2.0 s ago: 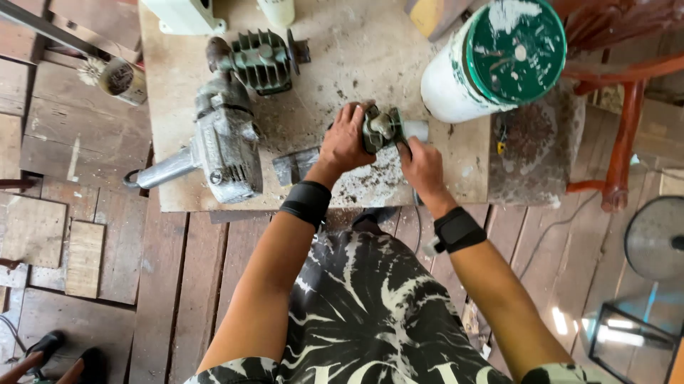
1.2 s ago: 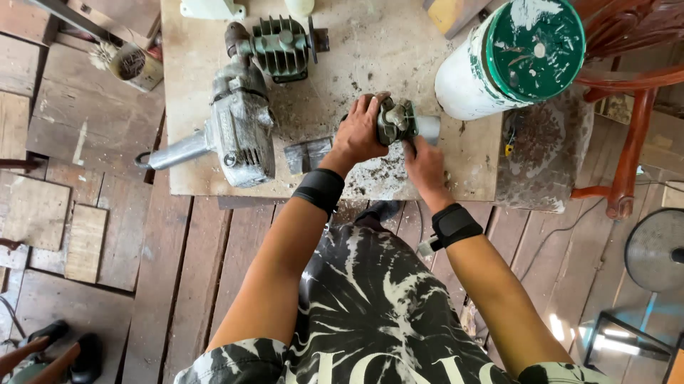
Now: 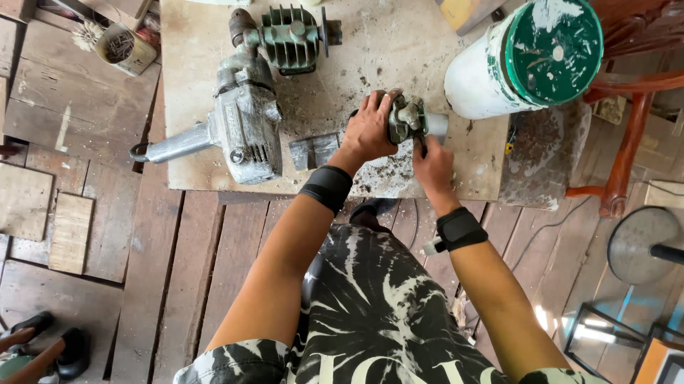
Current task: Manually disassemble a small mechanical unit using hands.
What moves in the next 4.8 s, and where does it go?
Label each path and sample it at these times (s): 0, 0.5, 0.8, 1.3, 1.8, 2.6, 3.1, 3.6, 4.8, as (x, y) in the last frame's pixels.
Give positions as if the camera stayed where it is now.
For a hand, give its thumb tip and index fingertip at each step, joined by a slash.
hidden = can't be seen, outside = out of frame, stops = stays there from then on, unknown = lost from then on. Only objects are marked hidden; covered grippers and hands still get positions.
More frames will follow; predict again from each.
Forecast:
small dark green finned cylinder unit: (402, 119) (403, 121) (403, 119) (404, 117) (405, 121) (405, 117) (406, 121) (407, 118) (398, 105)
small dark folded sandpaper piece: (421, 141) (421, 145) (420, 141) (443, 139) (423, 150) (425, 141) (416, 148) (434, 140) (463, 135)
left hand: (393, 145)/(399, 89) (394, 144)/(398, 93) (394, 144)/(399, 89) (395, 147)/(402, 87) (398, 150)/(401, 91) (395, 146)/(400, 89) (399, 145)/(401, 93) (398, 144)/(401, 90) (390, 134)/(389, 75)
right hand: (416, 139)/(424, 146) (414, 141)/(419, 147) (414, 141)/(419, 147) (437, 134)/(447, 144) (410, 147)/(419, 144) (417, 135)/(420, 141) (408, 142)/(414, 143) (425, 134)/(431, 145) (457, 129)/(458, 140)

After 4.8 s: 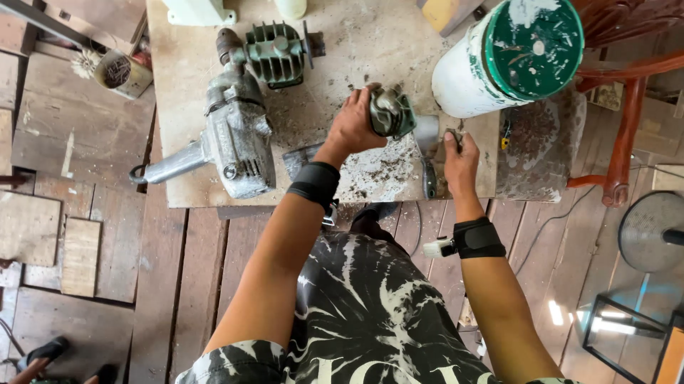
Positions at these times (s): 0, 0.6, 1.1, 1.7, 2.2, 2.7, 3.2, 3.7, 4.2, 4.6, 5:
small dark green finned cylinder unit: (387, 113) (379, 100) (375, 93) (369, 86) (374, 78) (380, 80) (376, 88) (375, 93) stops
small dark folded sandpaper piece: (454, 139) (427, 120) (407, 103) (402, 91) (406, 84) (406, 85) (417, 108) (412, 90) (389, 151) stops
left hand: (382, 142)/(377, 84) (376, 112)/(354, 75) (379, 94)/(341, 67) (372, 76)/(338, 65) (379, 69)/(342, 57) (381, 71)/(347, 62) (376, 76)/(345, 65) (376, 82)/(347, 76) (375, 82)/(344, 68) stops
right hand: (447, 133)/(449, 144) (420, 116)/(428, 125) (401, 98)/(409, 103) (400, 87)/(404, 96) (405, 79)/(405, 85) (406, 81)/(408, 92) (423, 100)/(425, 111) (415, 83)/(422, 96) (427, 143)/(437, 146) (421, 165)/(448, 146) (430, 167)/(443, 148)

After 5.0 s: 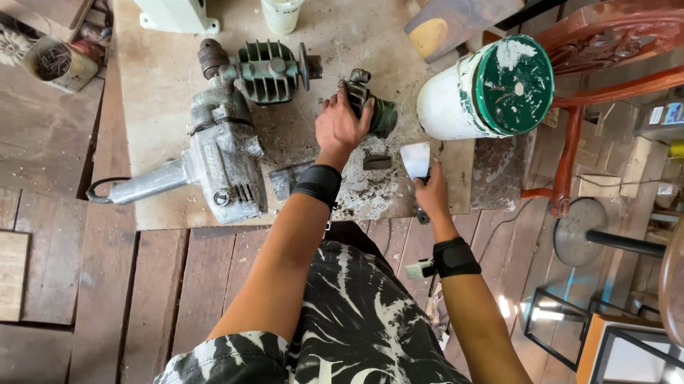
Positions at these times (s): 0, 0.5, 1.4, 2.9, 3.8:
small dark green finned cylinder unit: (369, 110) (370, 111) (370, 107) (366, 115) (384, 94)
putty knife with dark handle: (416, 163) (409, 145) (404, 121) (401, 123) (419, 127)
left hand: (371, 101)/(337, 81) (372, 108)/(339, 83) (370, 105)/(336, 81) (372, 113)/(334, 81) (385, 111)/(368, 71)
right hand: (415, 179)/(428, 161) (405, 150)/(421, 124) (400, 125)/(410, 117) (399, 124)/(408, 115) (406, 138)/(423, 113)

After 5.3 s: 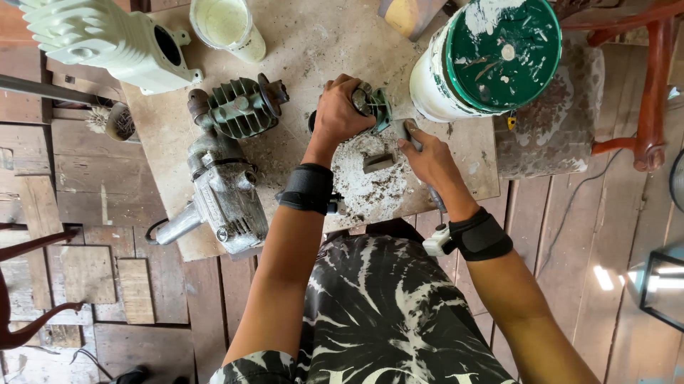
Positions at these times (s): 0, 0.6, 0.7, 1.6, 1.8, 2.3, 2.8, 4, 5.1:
right hand: (401, 139)/(411, 121) (401, 143)/(410, 125) (400, 139)/(409, 120) (400, 143)/(410, 124) (397, 144)/(408, 126) (396, 139)/(405, 122) (396, 140)/(405, 123) (398, 141)/(406, 126) (390, 140)/(396, 124)

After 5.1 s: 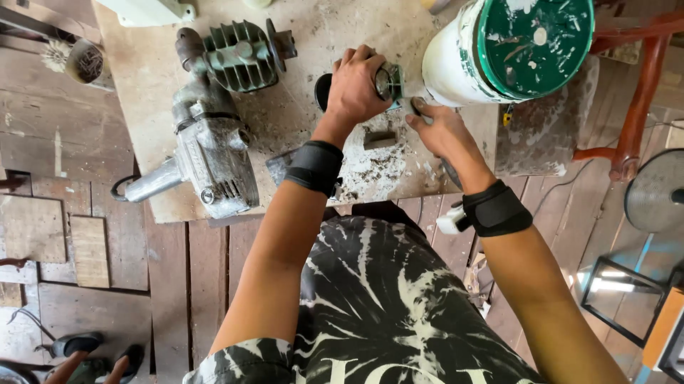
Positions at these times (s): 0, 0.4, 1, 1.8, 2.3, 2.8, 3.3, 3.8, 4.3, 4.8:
putty knife with dark handle: (415, 107) (414, 97) (415, 85) (416, 95) (412, 92) (414, 85) (413, 90) (416, 74) (417, 94) (424, 83)
right hand: (406, 115)/(412, 99) (407, 105)/(414, 94) (407, 95)/(413, 88) (410, 100)/(415, 90) (406, 104)/(413, 90) (406, 99)/(412, 90) (408, 91)/(415, 71) (410, 84)/(418, 72) (412, 97)/(419, 78) (415, 89)/(424, 73)

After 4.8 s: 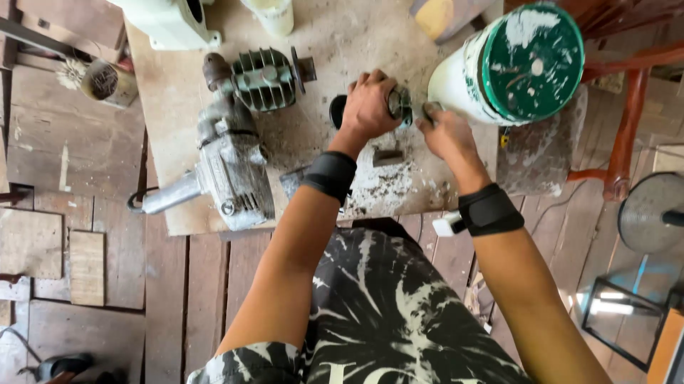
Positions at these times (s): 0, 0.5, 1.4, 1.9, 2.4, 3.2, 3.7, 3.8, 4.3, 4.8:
putty knife with dark handle: (426, 112) (428, 109) (408, 143) (424, 126) (424, 120) (419, 123) (421, 120) (421, 120) (423, 125) (421, 119)
left hand: (399, 116)/(398, 91) (399, 114)/(396, 87) (393, 115)/(394, 80) (397, 115)/(396, 86) (395, 117)/(396, 87) (395, 113)/(391, 79) (396, 111)/(392, 78) (397, 110)/(392, 77) (395, 115)/(392, 80) (397, 108)/(395, 73)
right hand: (418, 117)/(427, 103) (416, 118)/(425, 101) (405, 150)/(411, 138) (418, 132)/(426, 119) (416, 131)/(424, 118) (415, 133)/(420, 125) (416, 129)/(421, 119) (416, 121)/(423, 108) (416, 130)/(422, 120) (414, 123)/(421, 108)

